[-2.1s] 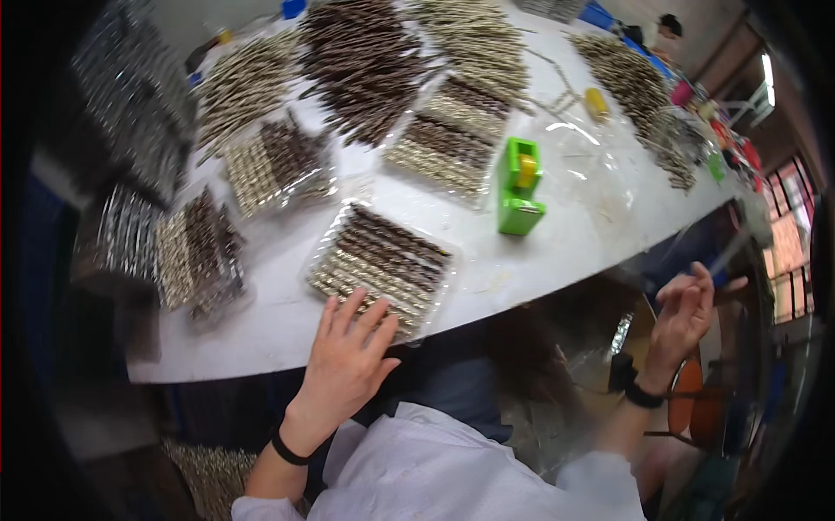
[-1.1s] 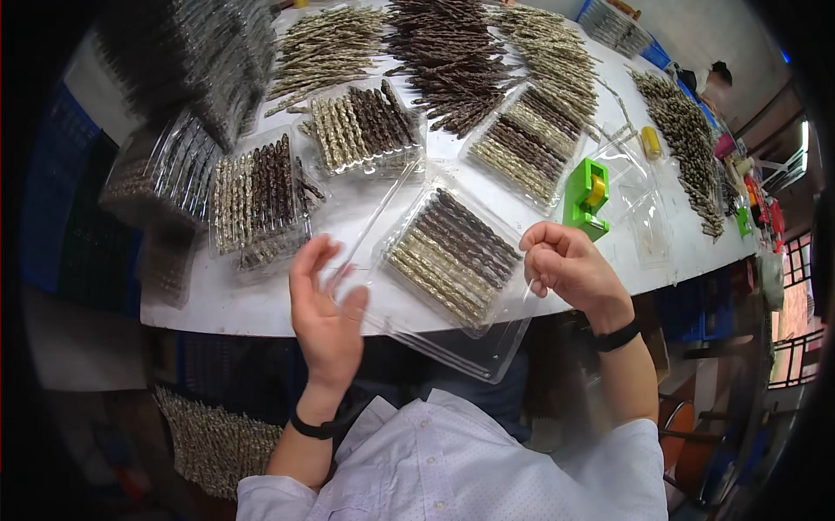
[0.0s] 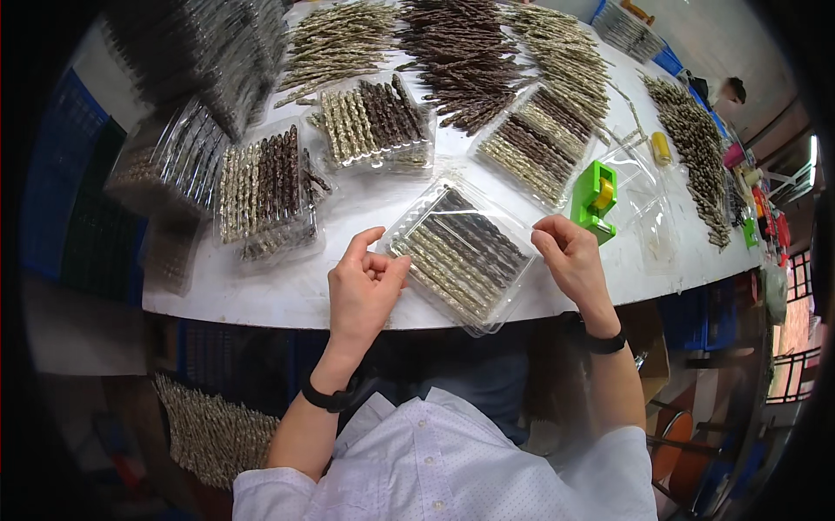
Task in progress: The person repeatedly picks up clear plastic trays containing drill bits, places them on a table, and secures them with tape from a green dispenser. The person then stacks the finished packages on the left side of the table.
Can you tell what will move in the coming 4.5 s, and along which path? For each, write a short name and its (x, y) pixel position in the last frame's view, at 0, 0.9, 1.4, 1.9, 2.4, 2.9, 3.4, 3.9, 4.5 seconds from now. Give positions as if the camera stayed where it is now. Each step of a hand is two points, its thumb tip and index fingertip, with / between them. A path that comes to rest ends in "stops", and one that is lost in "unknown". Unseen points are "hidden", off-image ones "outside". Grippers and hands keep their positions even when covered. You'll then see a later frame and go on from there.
clear tray of gold and brown bits: (461, 251) (458, 256) (455, 270) (475, 314) (476, 321) (486, 331) (500, 341) (504, 357) (523, 355)
clear plastic lid: (459, 250) (458, 253) (454, 267) (472, 312) (469, 319) (473, 329) (477, 339) (488, 355) (509, 354)
left hand: (403, 260)/(384, 234) (436, 287)/(426, 241) (474, 337)/(470, 278) (461, 360)/(465, 322) (455, 321)/(440, 284) (456, 333)/(460, 309) (454, 342)/(458, 312) (474, 361)/(476, 327) (495, 351)/(499, 328)
right hand: (538, 235)/(538, 234) (526, 243)/(528, 246) (524, 251)/(537, 258) (524, 346)/(514, 339) (522, 366)/(513, 353) (542, 341)/(527, 348) (544, 353)/(533, 359) (549, 298)/(534, 297) (630, 222)/(622, 223)

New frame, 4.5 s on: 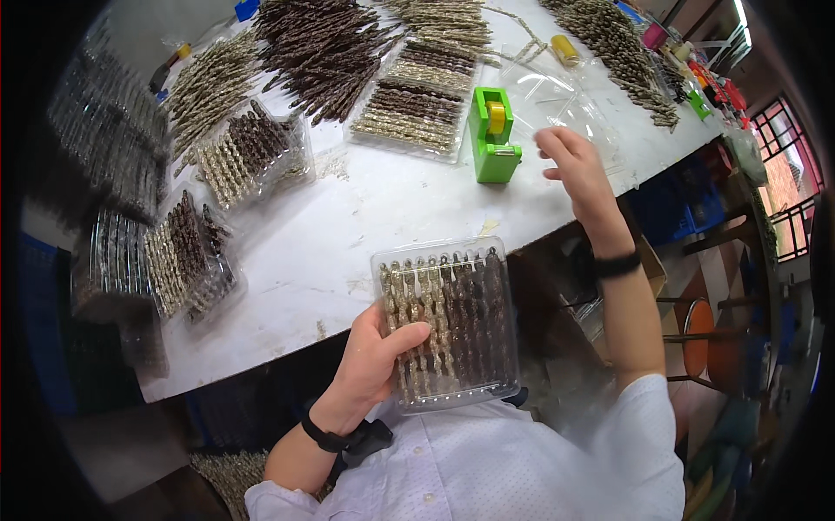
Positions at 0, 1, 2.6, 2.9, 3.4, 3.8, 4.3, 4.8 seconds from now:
clear tray of gold and brown bits: (447, 324) (535, 275) (537, 269) (536, 264) (533, 280) (517, 315) (517, 310) (537, 371)
clear plastic lid: (447, 323) (519, 265) (518, 266) (516, 262) (513, 279) (500, 314) (503, 312) (517, 376)
strip of clear tape: hidden hidden hidden hidden hidden (499, 172) (488, 203) (495, 344)
left hand: (428, 326)/(430, 300) (496, 250)/(505, 239) (500, 255)/(505, 245) (505, 252)/(509, 237) (497, 277)/(503, 253) (485, 327)/(487, 300) (482, 337)/(483, 314) (485, 390)/(490, 378)
right hand: (537, 135)/(531, 140) (564, 415)/(561, 418) (578, 246)/(571, 245) (554, 328)/(542, 291) (541, 249)/(520, 225) (514, 175)/(506, 185) (490, 200)/(496, 213) (514, 343)/(521, 335)

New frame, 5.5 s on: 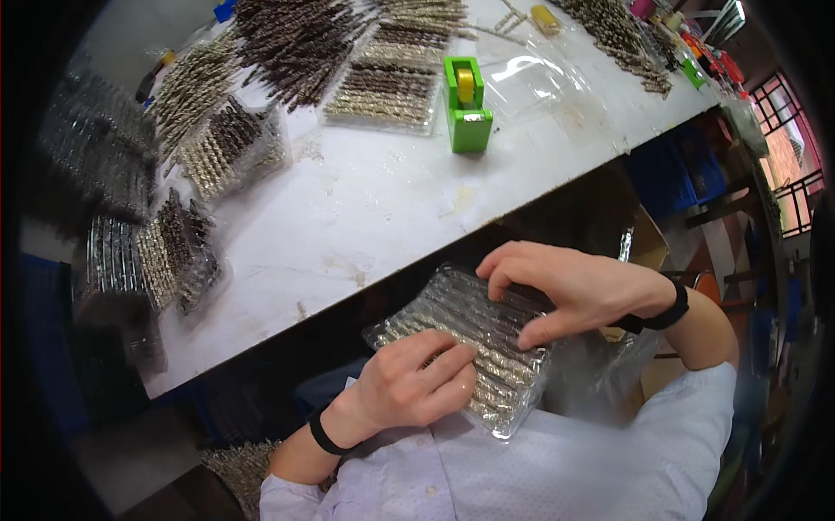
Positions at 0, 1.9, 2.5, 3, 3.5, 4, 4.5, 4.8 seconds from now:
clear tray of gold and brown bits: (467, 349) hidden (75, 281) stops
clear tray of gold and brown bits: (164, 250) (164, 250) (164, 250) (164, 250) (164, 250) (169, 256) (171, 258) (179, 276)
clear plastic lid: hidden (536, 78) (595, 17) (140, 252) (171, 257) (173, 256) (173, 258) (181, 274)
left hand: (460, 378)/(460, 367) (133, 357)/(121, 347) (199, 335)/(181, 327) (171, 303)/(159, 295) (170, 297)/(167, 285) (160, 286)/(166, 279) (167, 280)/(172, 276) (171, 313)/(175, 295)
right hand: (525, 341)/(502, 292) (585, 104)/(584, 107) (621, 43)/(621, 45) (166, 181)/(157, 184) (191, 246)/(184, 246) (208, 259)/(199, 251) (207, 256)/(203, 242) (209, 226)/(221, 230)

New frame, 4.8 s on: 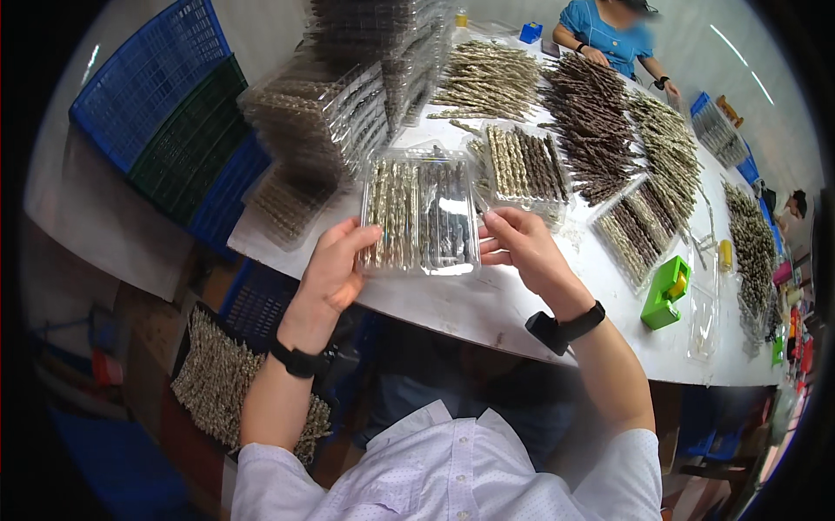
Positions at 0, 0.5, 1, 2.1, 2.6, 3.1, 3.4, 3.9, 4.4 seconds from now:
clear tray of gold and brown bits: (419, 214) (529, 320) (580, 364) (626, 386) (625, 385) (628, 389) (625, 386) (641, 384) (633, 388)
clear plastic lid: (419, 214) (528, 320) (576, 364) (624, 385) (622, 384) (625, 388) (622, 386) (638, 384) (629, 388)
left hand: (378, 228)/(389, 218) (489, 346)/(499, 316) (566, 368)/(573, 359) (622, 374)/(626, 373) (625, 375)/(630, 375) (626, 379)/(631, 377) (630, 381)/(634, 377) (635, 381)/(641, 375) (626, 388)/(631, 377)
right hand: (489, 214)/(480, 221) (576, 320)/(564, 316) (639, 356)/(632, 352) (592, 494)/(590, 494) (595, 417)/(599, 407) (616, 394)/(632, 370) (606, 392)/(619, 375) (645, 424)/(654, 402) (659, 362)/(662, 343)

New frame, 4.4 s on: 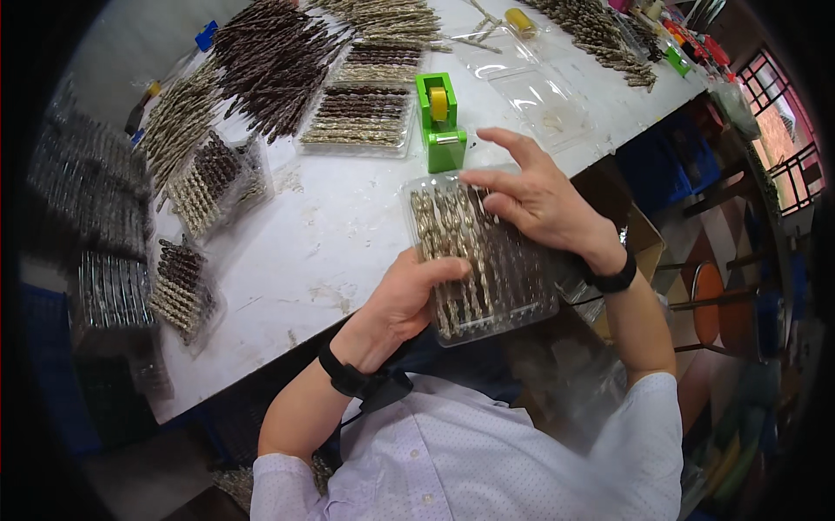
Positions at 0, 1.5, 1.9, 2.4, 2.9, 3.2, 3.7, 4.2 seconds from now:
clear tray of gold and brown bits: (480, 257) (474, 295) (502, 340) (500, 376) (453, 373) (351, 319) (84, 312) (91, 297)
clear plastic lid: (480, 257) (475, 294) (504, 337) (502, 372) (458, 368) (358, 314) (78, 315) hidden
strip of clear tape: hidden (449, 199) (457, 271) hidden hidden hidden hidden hidden
left hand: (467, 266)/(477, 240) (460, 314)/(462, 305) (460, 356)/(479, 330) (462, 382)/(480, 364) (440, 377)/(453, 361) (332, 380)/(254, 347) (73, 336)/(72, 345) (67, 307)/(73, 297)
right hand: (488, 202)/(470, 180) (450, 183)/(459, 196) (464, 273)/(476, 281) (479, 335)/(481, 320) (517, 350)/(486, 310) (464, 248)/(447, 236) (380, 274)/(364, 271) (416, 269)/(402, 261)

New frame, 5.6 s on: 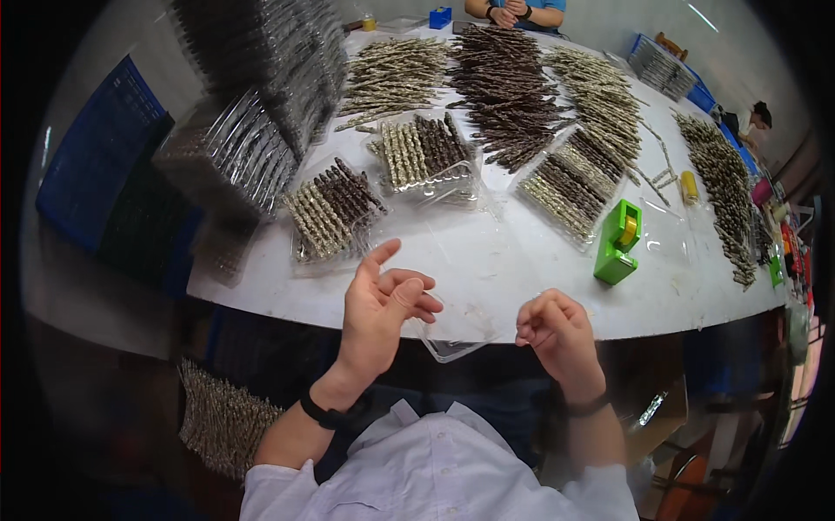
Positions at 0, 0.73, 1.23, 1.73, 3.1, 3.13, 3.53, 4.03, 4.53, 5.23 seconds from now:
clear tray of gold and brown bits: (331, 208) (331, 208) (330, 211) (329, 213) (452, 343) (452, 344) (474, 375) (475, 379) (470, 372) (463, 309)
clear plastic lid: (459, 260) (339, 204) (344, 202) (344, 206) (453, 341) (453, 342) (474, 374) (475, 378) (470, 371) (463, 308)
left hand: (416, 282)/(395, 246) (305, 219)/(277, 208) (310, 210)/(283, 199) (312, 209)/(286, 201) (427, 349)/(442, 319) (428, 350)/(444, 320) (449, 376)/(467, 343) (454, 379)/(470, 346) (448, 366)/(465, 338) (430, 297)/(451, 283)
right hand: (546, 302)/(537, 309) (397, 218)/(401, 210) (403, 205)/(407, 216) (393, 210)/(396, 226) (518, 398)/(514, 396) (519, 398)/(514, 395) (542, 312)/(536, 298) (528, 302)/(519, 311) (525, 303)/(517, 295) (496, 378)/(486, 347)

